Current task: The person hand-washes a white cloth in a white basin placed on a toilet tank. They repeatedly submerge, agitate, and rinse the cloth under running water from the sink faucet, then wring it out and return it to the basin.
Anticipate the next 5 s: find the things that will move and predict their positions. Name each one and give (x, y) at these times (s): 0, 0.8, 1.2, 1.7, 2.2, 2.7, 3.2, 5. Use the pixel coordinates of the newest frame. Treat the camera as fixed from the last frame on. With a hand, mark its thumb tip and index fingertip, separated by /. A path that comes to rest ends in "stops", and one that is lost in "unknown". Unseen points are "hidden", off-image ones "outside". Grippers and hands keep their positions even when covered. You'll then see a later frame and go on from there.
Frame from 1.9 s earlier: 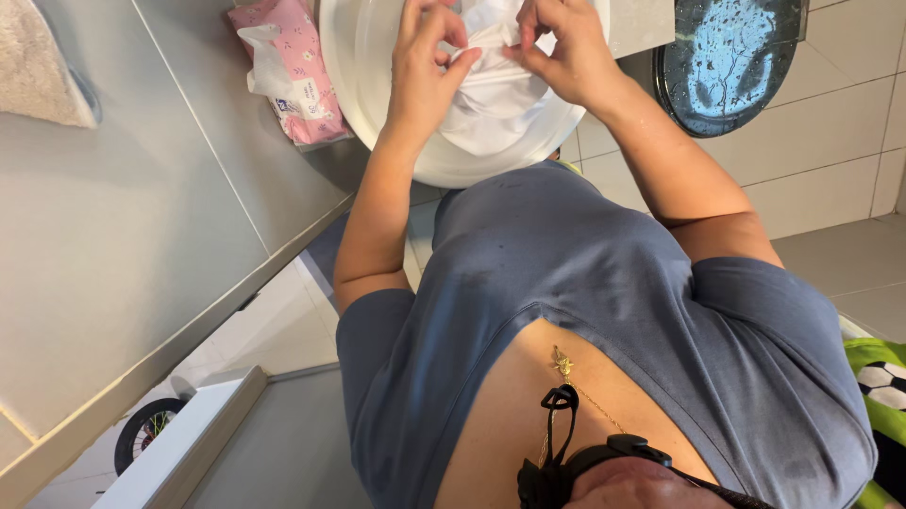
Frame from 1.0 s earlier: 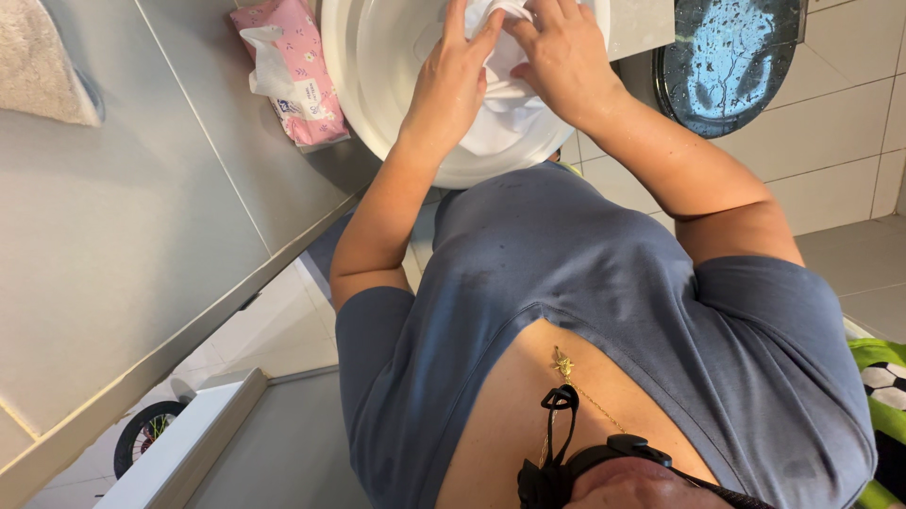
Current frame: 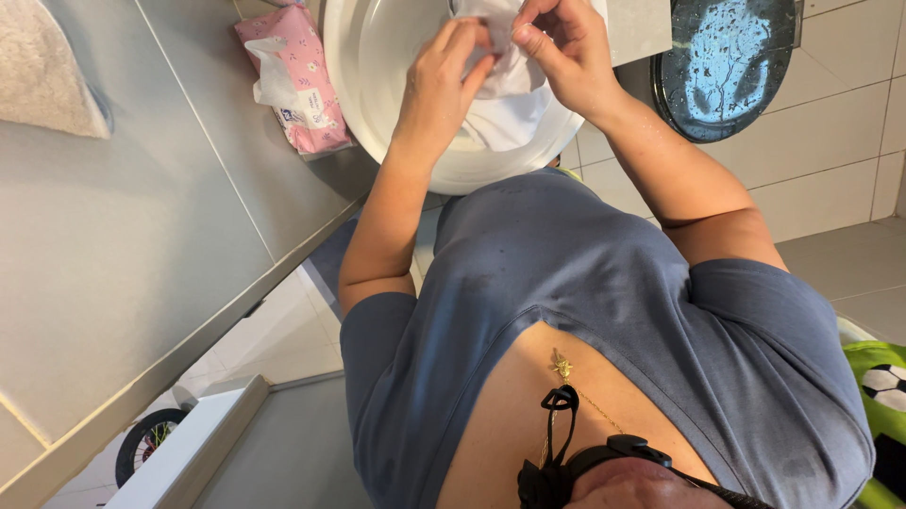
left hand: (491, 56)/(487, 43) (456, 61)/(463, 41) (453, 63)/(450, 41) (490, 79)/(486, 23) (478, 62)/(476, 0) (473, 61)/(483, 12) (499, 80)/(471, 21) (491, 58)/(476, 13)
right hand: (521, 30)/(527, 24) (510, 87)/(515, 42) (509, 66)/(527, 27) (519, 45)/(510, 23) (571, 34)/(555, 12) (501, 70)/(509, 56) (523, 44)/(534, 35) outside

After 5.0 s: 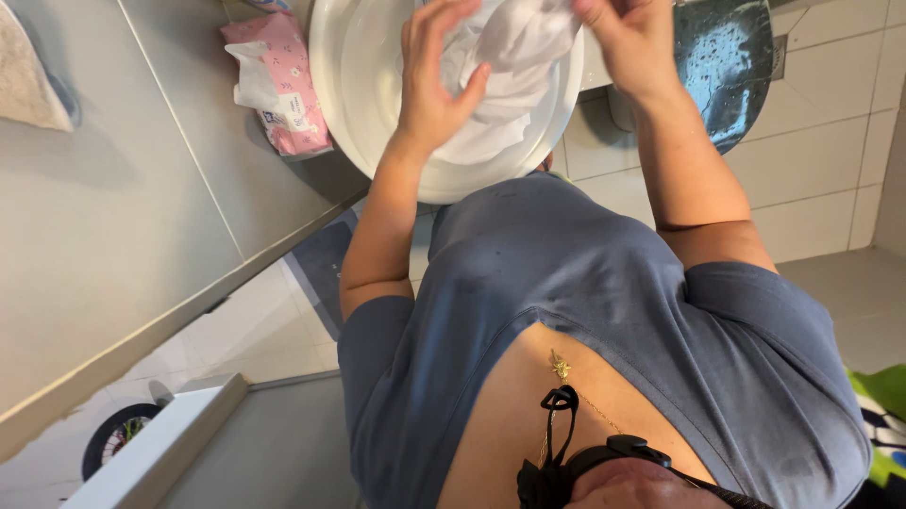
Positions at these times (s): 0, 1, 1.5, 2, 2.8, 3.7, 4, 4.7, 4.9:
white cloth garment: (507, 68) (484, 70) (488, 67) (477, 72) (452, 87) (475, 75) (475, 74) (470, 88) (471, 89)
left hand: (485, 70)/(472, 26) (499, 76)/(479, 25) (494, 91)/(490, 62) (448, 84)/(445, 69) (379, 89)/(372, 75) (461, 69)/(470, 59) (475, 68)/(466, 44) (464, 110)/(454, 63) (480, 109)/(448, 42)
right hand: outside (568, 15)/(546, 12) (512, 23)/(515, 25) outside/(518, 22) (500, 85)/(508, 48) (530, 43)/(504, 8) (513, 46)/outside (495, 93)/(499, 59) (501, 91)/(503, 77)

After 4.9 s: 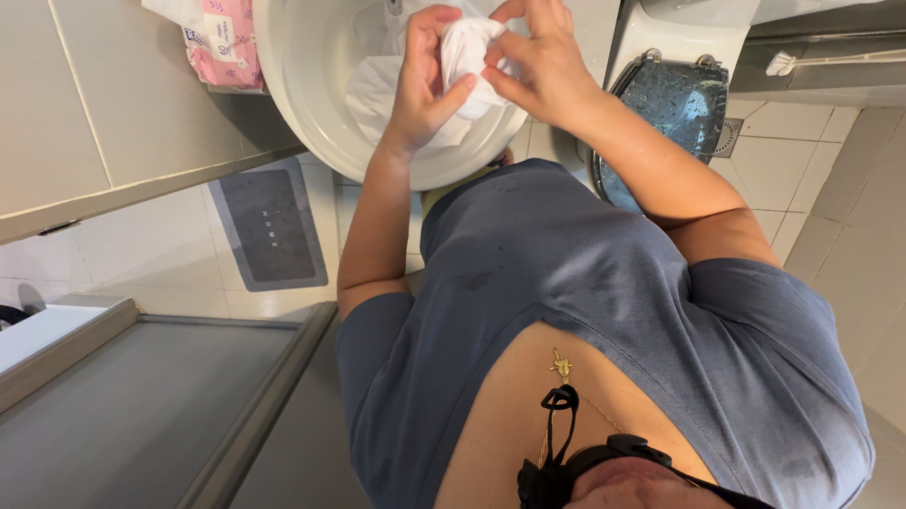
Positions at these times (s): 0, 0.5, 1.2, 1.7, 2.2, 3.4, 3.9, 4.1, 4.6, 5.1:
white cloth garment: (464, 68) (480, 51) (477, 74) (465, 62) (471, 73) (460, 66) (450, 61) (451, 66) (455, 64) (440, 46)
left hand: (471, 91)/(451, 12) (462, 90)/(452, 52) (514, 48)/(503, 40) (460, 30)/(448, 25) (492, 54)/(484, 33) (460, 70)/(435, 44) (411, 29)/(389, 6) (459, 67)/(411, 25) (476, 91)/(421, 14) (452, 86)/(417, 35)
right hand: (493, 78)/(498, 64) (582, 13)/(580, 2) (515, 23)/(521, 15) (534, 18)/(548, 11) (524, 35)/(526, 18) (506, 61)/(504, 31) (502, 54)/(503, 5) (501, 56)/(503, 8) (479, 71)/(494, 9) (444, 85)/(452, 15)

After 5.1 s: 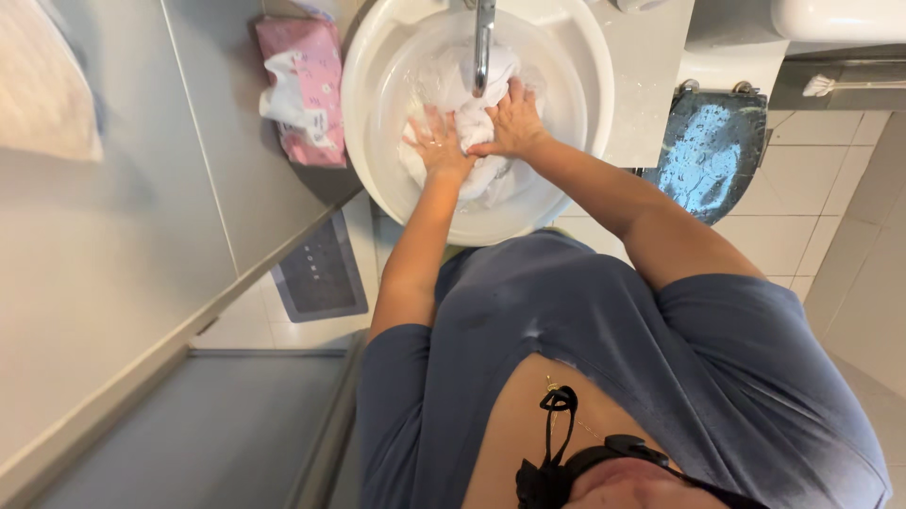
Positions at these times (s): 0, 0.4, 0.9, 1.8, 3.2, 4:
white cloth garment: (471, 120) (478, 128) (528, 122) (486, 120) (484, 142) (492, 141)
left hand: (482, 155)/(450, 110) (479, 132)/(452, 107) (492, 144)/(458, 112) (495, 168)/(473, 110) (490, 166)/(467, 98) (444, 135)/(427, 119)
right hand: (474, 156)/(483, 93) (484, 126)/(490, 95) (571, 139)/(622, 96) (481, 126)/(491, 87) (474, 157)/(485, 100) (545, 150)/(557, 120)

